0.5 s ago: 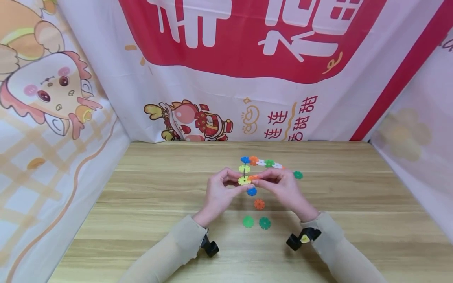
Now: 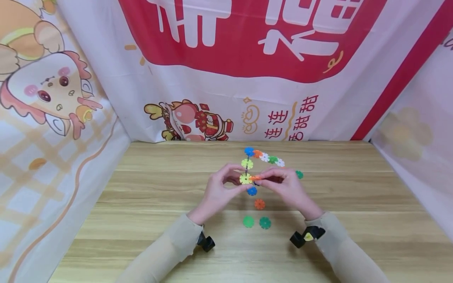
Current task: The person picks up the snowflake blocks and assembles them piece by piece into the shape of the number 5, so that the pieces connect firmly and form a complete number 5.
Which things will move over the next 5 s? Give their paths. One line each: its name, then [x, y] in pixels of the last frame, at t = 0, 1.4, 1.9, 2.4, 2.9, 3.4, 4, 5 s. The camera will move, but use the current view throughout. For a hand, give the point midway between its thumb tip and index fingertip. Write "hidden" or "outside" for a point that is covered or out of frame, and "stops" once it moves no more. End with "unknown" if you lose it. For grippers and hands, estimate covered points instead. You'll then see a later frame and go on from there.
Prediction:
multicolored snowflake block chain: [247, 164] [234, 162] stops
orange snowflake block: [260, 204] [260, 204] [260, 204] [265, 176] [258, 178] [256, 181] stops
right hand: [253, 180] [254, 201] [255, 203] [262, 173] [257, 174] [254, 177] stops

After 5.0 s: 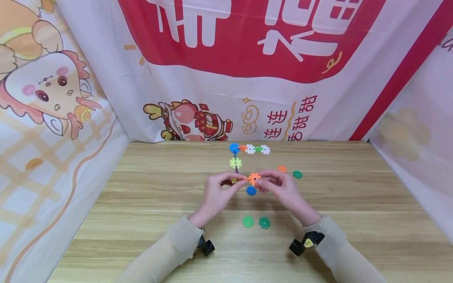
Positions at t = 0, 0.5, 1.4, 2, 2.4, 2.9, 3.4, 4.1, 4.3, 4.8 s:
multicolored snowflake block chain: [236, 163] [236, 164] [234, 174] [239, 185] [242, 191] [244, 186] [239, 192] [237, 191] [236, 192] [232, 194]
orange snowflake block: [254, 179] [258, 176] [259, 176] [253, 178] [247, 171] [235, 160] [242, 166] [244, 169] [245, 170] [247, 174]
blue snowflake block: [251, 190] [251, 190] [251, 190] [251, 190] [251, 190] [251, 190] [251, 190] [256, 181] [258, 179] [257, 167]
left hand: [242, 179] [243, 179] [242, 183] [248, 179] [240, 174] [231, 164] [236, 165] [238, 167] [240, 167] [242, 170]
right hand: [253, 177] [257, 174] [257, 174] [252, 177] [254, 171] [248, 185] [247, 191] [249, 185] [254, 177] [257, 166]

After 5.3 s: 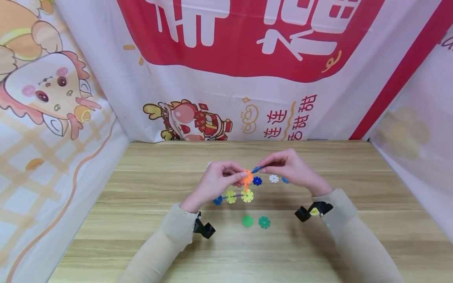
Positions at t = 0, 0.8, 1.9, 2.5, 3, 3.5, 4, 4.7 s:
dark blue snowflake block: [257, 181] [257, 181] [257, 181] [257, 181] [257, 179] [258, 172] [265, 164] [262, 170]
right hand: [257, 168] [258, 171] [253, 174] [254, 177] [252, 180] [255, 171] [263, 162] [260, 166]

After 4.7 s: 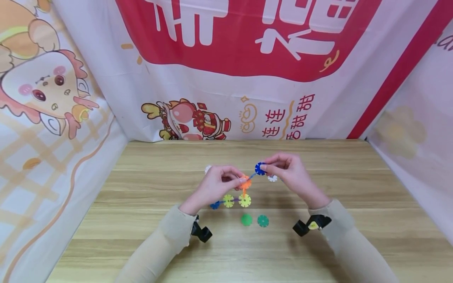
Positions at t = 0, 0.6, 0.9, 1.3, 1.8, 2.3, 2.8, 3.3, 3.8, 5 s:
multicolored snowflake block chain: [229, 200] [228, 201] [228, 201] [228, 202] [233, 203] [225, 201] [220, 200] [218, 202] stops
orange snowflake block: [245, 182] [245, 182] [245, 182] [245, 182] [244, 180] [238, 181] [233, 178] [232, 180] stops
blue snowflake block: [252, 176] [251, 176] [250, 176] [251, 176] [249, 171] [242, 172] [237, 170] [236, 172] stops
dark blue snowflake block: [260, 168] [258, 169] [257, 169] [256, 169] [254, 163] [248, 165] [243, 162] [242, 163] [242, 163] [243, 167]
light green snowflake block: [247, 220] [247, 220] [247, 220] [247, 220] [247, 220] [247, 220] [247, 220] [247, 220] [247, 219] [258, 170]
left hand: [242, 179] [242, 178] [242, 178] [242, 179] [241, 172] [242, 164] [237, 162] stops
right hand: [259, 165] [256, 165] [256, 165] [254, 165] [253, 161] [248, 163] [248, 190] [243, 218] [244, 218] [257, 170]

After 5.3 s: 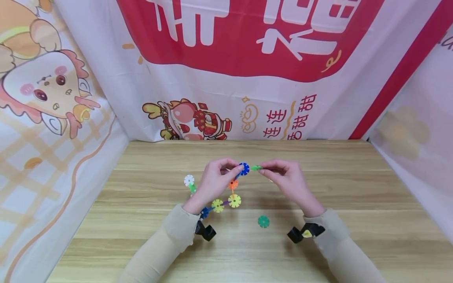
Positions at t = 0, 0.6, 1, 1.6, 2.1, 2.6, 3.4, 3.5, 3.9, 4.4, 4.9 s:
multicolored snowflake block chain: [217, 205] [219, 210] [219, 211] [220, 214] [222, 214] [222, 213] [227, 215] [227, 215] [228, 215] stops
teal green snowflake block: [263, 222] [263, 222] [263, 222] [263, 222] [263, 222] [263, 222] [263, 222] [264, 222] [270, 225] [268, 226] [265, 172]
right hand: [257, 169] [254, 172] [254, 174] [253, 174] [255, 174] [257, 212] [256, 222] [257, 222] [264, 222] [264, 225] [262, 173]

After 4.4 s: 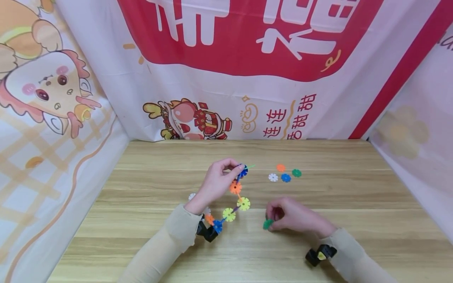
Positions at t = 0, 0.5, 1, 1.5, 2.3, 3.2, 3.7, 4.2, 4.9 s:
multicolored snowflake block chain: [229, 215] [231, 216] [231, 216] [229, 216] [231, 217] [232, 218] [260, 220] [256, 218] [258, 217]
orange snowflake block: [236, 188] [237, 189] [237, 189] [237, 190] [238, 191] [239, 192] [252, 196] [247, 195] [245, 196]
blue snowflake block: [238, 179] [239, 180] [239, 181] [240, 182] [240, 183] [240, 183] [250, 187] [244, 187] [242, 188]
dark blue snowflake block: [243, 171] [244, 173] [244, 173] [245, 174] [245, 175] [245, 174] [250, 179] [242, 179] [239, 179]
light green snowflake block: [250, 166] [252, 168] [252, 168] [253, 170] [253, 169] [251, 169] [253, 170] [247, 170] [242, 170]
teal green snowflake block: [268, 224] [265, 170] [263, 165] [262, 167] [264, 166] [260, 168] [257, 163] [252, 162] [246, 161]
right hand: [264, 224] [262, 172] [261, 162] [259, 165] [261, 163] [257, 164] [254, 157] [252, 155] [270, 177]

